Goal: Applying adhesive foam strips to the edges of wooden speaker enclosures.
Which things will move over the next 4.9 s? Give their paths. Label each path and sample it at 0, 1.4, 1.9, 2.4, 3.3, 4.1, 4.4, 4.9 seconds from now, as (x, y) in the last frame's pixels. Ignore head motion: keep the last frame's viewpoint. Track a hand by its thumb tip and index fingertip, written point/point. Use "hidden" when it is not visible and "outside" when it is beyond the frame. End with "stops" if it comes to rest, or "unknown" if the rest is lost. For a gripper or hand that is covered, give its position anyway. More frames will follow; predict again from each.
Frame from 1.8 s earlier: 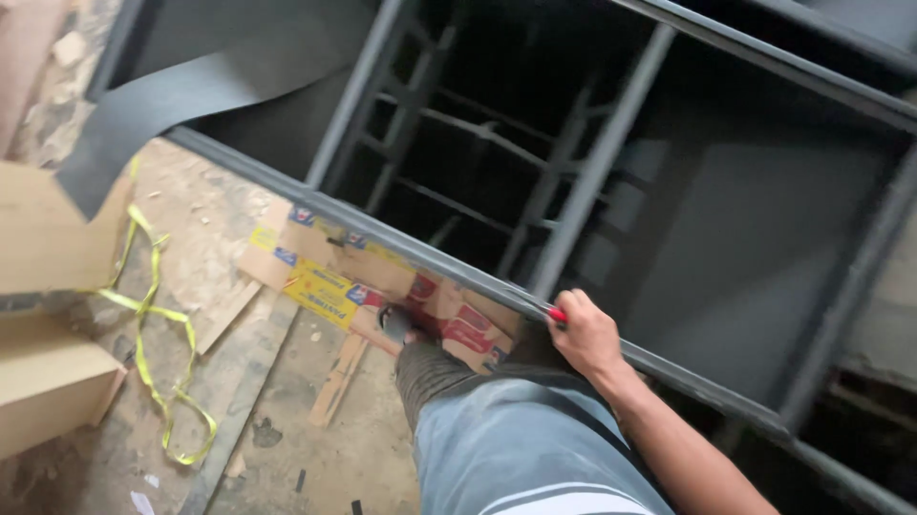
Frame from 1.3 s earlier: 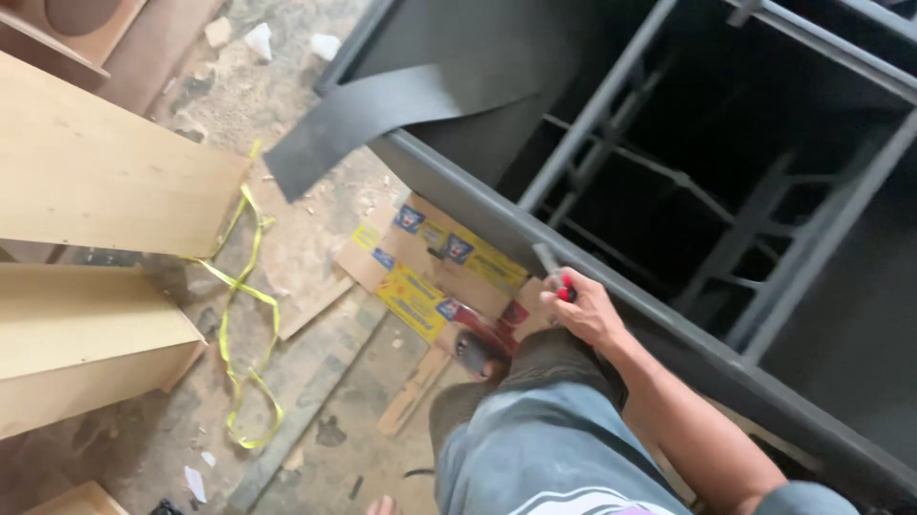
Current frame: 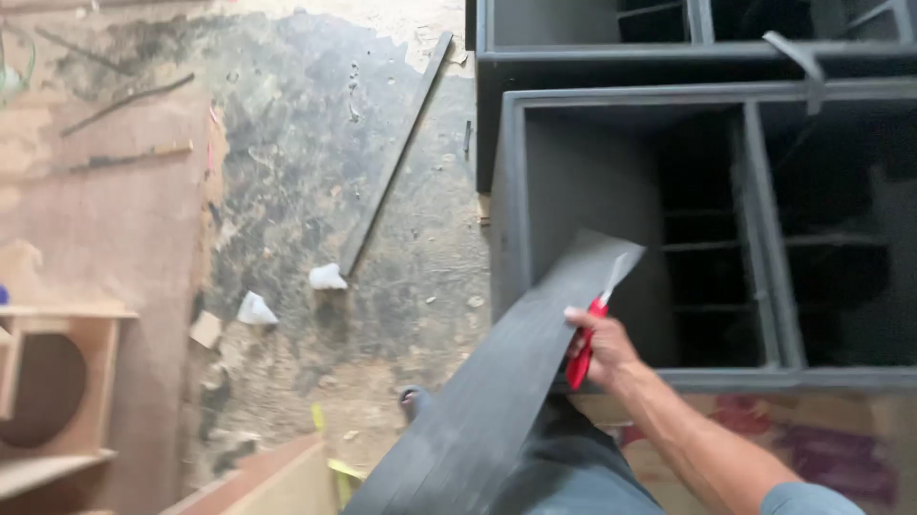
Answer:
red utility knife: (590, 326) (799, 53) (453, 29) outside outside hidden hidden hidden
wide gray foam sheet: (494, 379) hidden hidden hidden outside outside outside outside
small foam scraps: (802, 63) (831, 22) outside hidden hidden hidden hidden hidden
right hand: (572, 307)/(573, 313) (776, 62)/(797, 58) (435, 29)/(439, 27) outside outside unknown

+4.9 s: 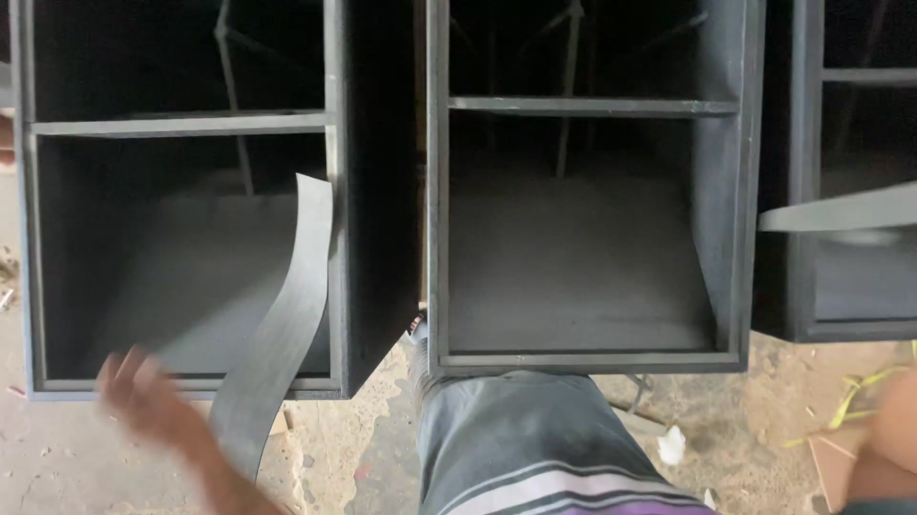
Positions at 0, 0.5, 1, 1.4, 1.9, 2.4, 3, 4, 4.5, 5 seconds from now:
red utility knife: hidden (834, 134) (759, 168) (754, 171) (753, 172) (752, 174) (750, 177) (764, 105) stops
long narrow foam strip: hidden (590, 152) (638, 92) (642, 92) (660, 83) (655, 90) (652, 92) (662, 95) stops
left hand: (155, 385)/(123, 383) (744, 151)/(767, 95) (729, 99)/(737, 74) (719, 103)/(728, 82) (732, 100)/(740, 79) (727, 104)/(733, 85) (725, 106)/(731, 87) (690, 98)/(688, 76) (664, 105)/(667, 86) (661, 107)/(664, 88)

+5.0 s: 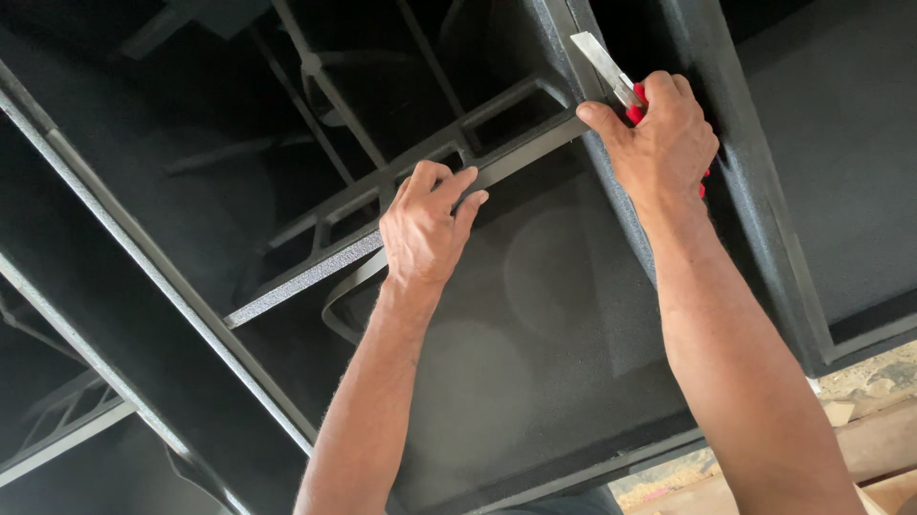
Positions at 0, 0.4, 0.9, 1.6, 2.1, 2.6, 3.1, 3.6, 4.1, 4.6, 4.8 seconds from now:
red utility knife: (636, 104) (624, 111) (564, 149) (675, 238) stops
long narrow foam strip: (480, 175) (479, 177) (465, 187) (387, 235) (354, 252) (350, 255) (352, 252) (353, 250) (354, 249) stops
left hand: (483, 198)/(471, 174) (482, 198)/(472, 174) (466, 214)/(451, 187) (354, 276)/(334, 257) (240, 343)/(216, 323) (208, 341)/(212, 342) (218, 330)/(215, 339) (211, 327)/(204, 340) stops
right hand: (579, 112)/(640, 107) (575, 117)/(631, 96) (535, 170)/(580, 128) (560, 214)/(587, 164) (468, 236)/(469, 172) (465, 239)/(475, 171) (468, 236)/(478, 171) (481, 237)/(481, 171) (482, 233)/(483, 169) (475, 237)/(475, 171) (461, 243)/(470, 178)

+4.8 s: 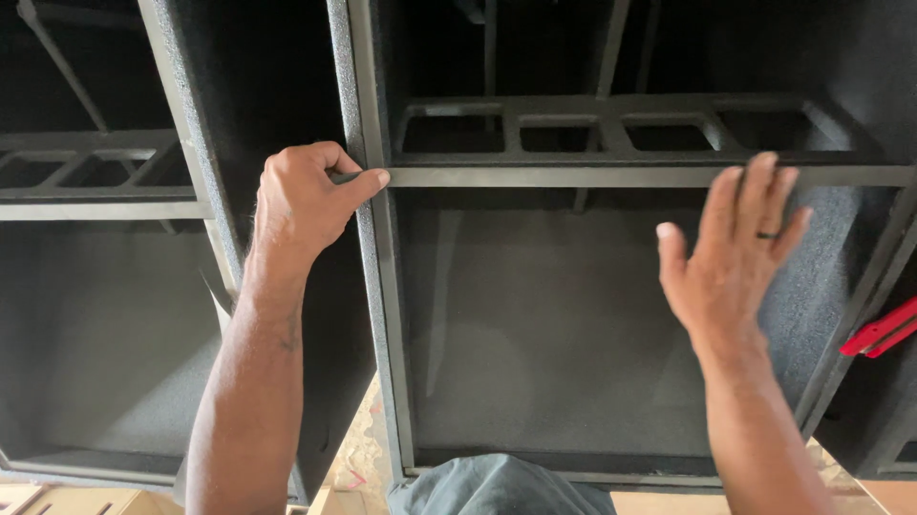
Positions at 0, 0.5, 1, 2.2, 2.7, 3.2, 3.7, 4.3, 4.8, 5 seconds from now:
red utility knife: (884, 330) hidden hidden (911, 282) (396, 262) (392, 257) (392, 251) (394, 266) (372, 228) (364, 228)
long narrow foam strip: (595, 177) (611, 175) (616, 176) (633, 180) (627, 175) (628, 175) (619, 177) (626, 179) (638, 182) (638, 182)
short foam offcut: hidden hidden hidden hidden hidden hidden hidden hidden (276, 408) (338, 505)
left hand: (380, 176)/(355, 188) (383, 175)/(356, 185) (392, 175)/(365, 179) (388, 174)/(369, 168) (382, 169)/(369, 159) (380, 168)/(366, 162) (376, 169)/(366, 168) (373, 170)/(360, 163) (308, 380)/(291, 394) (359, 484)/(354, 477)
right hand: (662, 227)/(733, 171) (518, 234)/(570, 168) (417, 245)/(410, 170) (848, 314)/(880, 306) (407, 290)/(415, 245) (402, 285)/(406, 239) (401, 279)/(405, 231) (406, 296)/(408, 252) (409, 245)/(405, 210) (401, 234)/(410, 215)

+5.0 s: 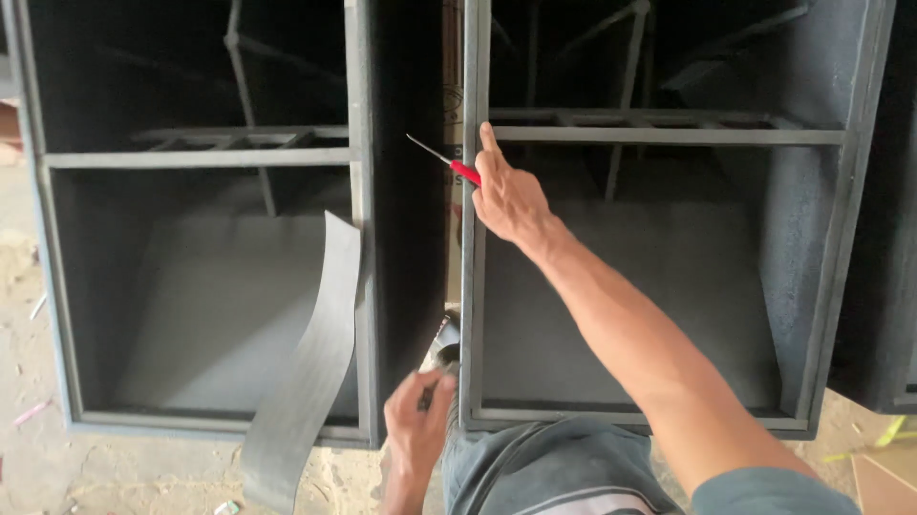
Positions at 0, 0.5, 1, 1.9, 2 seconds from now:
red utility knife: (461, 169) (412, 275) outside outside outside
wide gray foam sheet: (315, 365) (315, 365) (329, 346) outside (95, 513)
short foam offcut: (427, 396) outside hidden hidden hidden
left hand: (445, 377)/(440, 374) outside outside outside outside
right hand: (486, 178)/(493, 165) (407, 301)/(425, 288) (287, 510)/outside outside outside

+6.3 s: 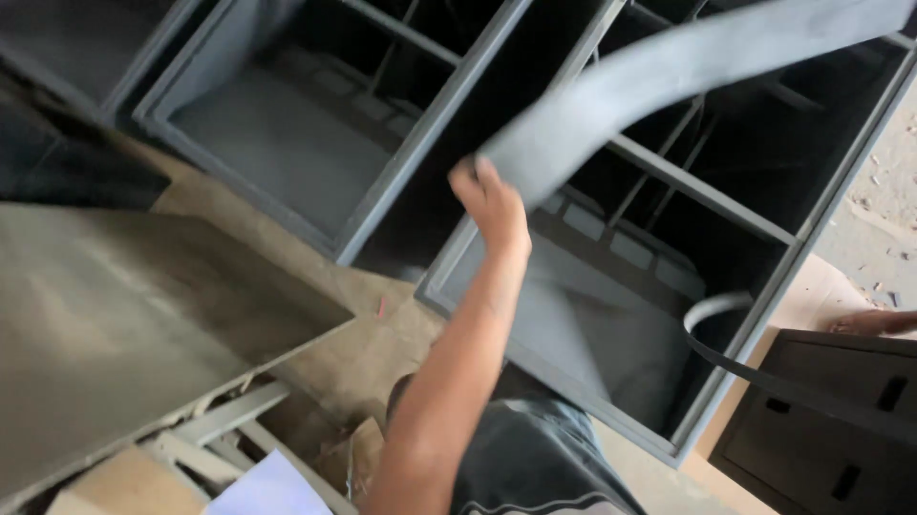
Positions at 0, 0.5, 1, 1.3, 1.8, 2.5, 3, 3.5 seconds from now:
red utility knife: hidden hidden (415, 235) (400, 162) (439, 205) (441, 293) (401, 257) (401, 257)
wide gray foam sheet: (666, 72) (583, 156) (502, 136) stops
long narrow foam strip: hidden hidden hidden (86, 106) (41, 59) outside outside (234, 21)
left hand: (482, 161)/(476, 156) (502, 233)/(480, 223) (327, 177)/(343, 157) (42, 73)/(87, 85) unknown

